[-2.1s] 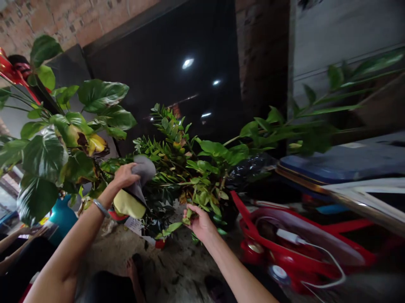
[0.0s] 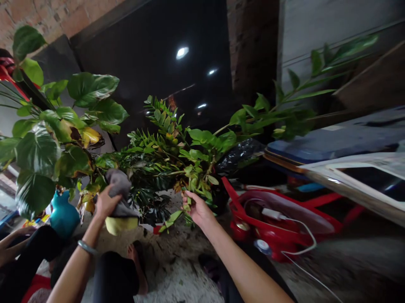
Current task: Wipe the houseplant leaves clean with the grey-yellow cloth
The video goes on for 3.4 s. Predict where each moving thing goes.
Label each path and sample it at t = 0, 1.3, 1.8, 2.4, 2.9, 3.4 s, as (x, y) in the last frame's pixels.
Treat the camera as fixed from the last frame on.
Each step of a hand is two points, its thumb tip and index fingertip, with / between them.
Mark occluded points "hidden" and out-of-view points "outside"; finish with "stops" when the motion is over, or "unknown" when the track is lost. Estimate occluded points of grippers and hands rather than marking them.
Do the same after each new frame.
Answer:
grey-yellow cloth: (121, 204) (140, 200) (146, 218) (150, 193) (148, 229) (139, 240)
left hand: (119, 197)/(115, 187) (135, 188)/(134, 175) (143, 202)/(146, 190) (145, 182)/(145, 171) (145, 213)/(144, 199) (129, 221)/(124, 206)
right hand: (183, 192)/(187, 195) (184, 192)/(186, 194) (183, 194)/(187, 195) (186, 195)/(188, 195) (184, 196)/(187, 196) (174, 200)/(176, 205)

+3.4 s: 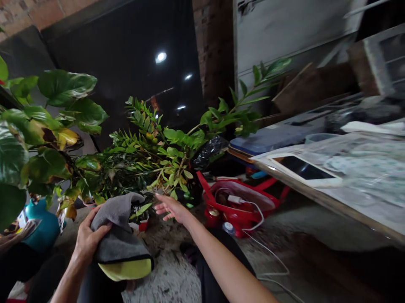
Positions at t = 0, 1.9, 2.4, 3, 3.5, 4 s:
grey-yellow cloth: (120, 238) (154, 247) (173, 240) (162, 272) (157, 259) (146, 265)
right hand: (155, 195)/(156, 200) (164, 288)/(159, 231) (175, 265)/(177, 229) (162, 279)/(167, 236) (162, 261)/(168, 232) (151, 269)/(151, 239)

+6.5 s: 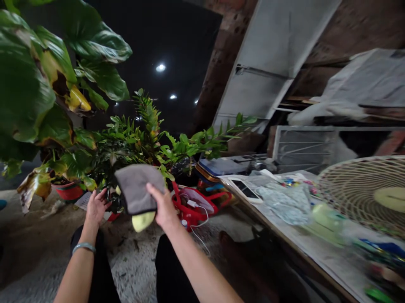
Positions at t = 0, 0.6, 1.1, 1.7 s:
grey-yellow cloth: (139, 194) (124, 217) (128, 219) (135, 233)
left hand: (96, 191)/(105, 188) (99, 191)/(102, 192) (119, 206)/(122, 207) (127, 210)/(126, 214)
right hand: (146, 183)/(146, 178) (128, 206)/(127, 206) (131, 221)/(133, 208) (133, 225)/(131, 222)

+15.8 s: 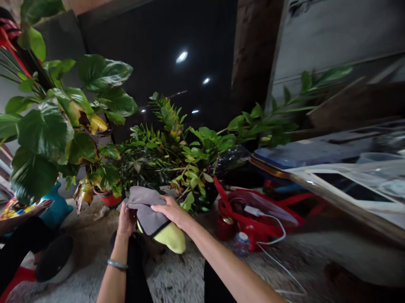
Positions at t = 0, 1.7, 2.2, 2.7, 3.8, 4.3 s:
grey-yellow cloth: (154, 217) hidden (152, 252) (163, 237) (165, 245) hidden

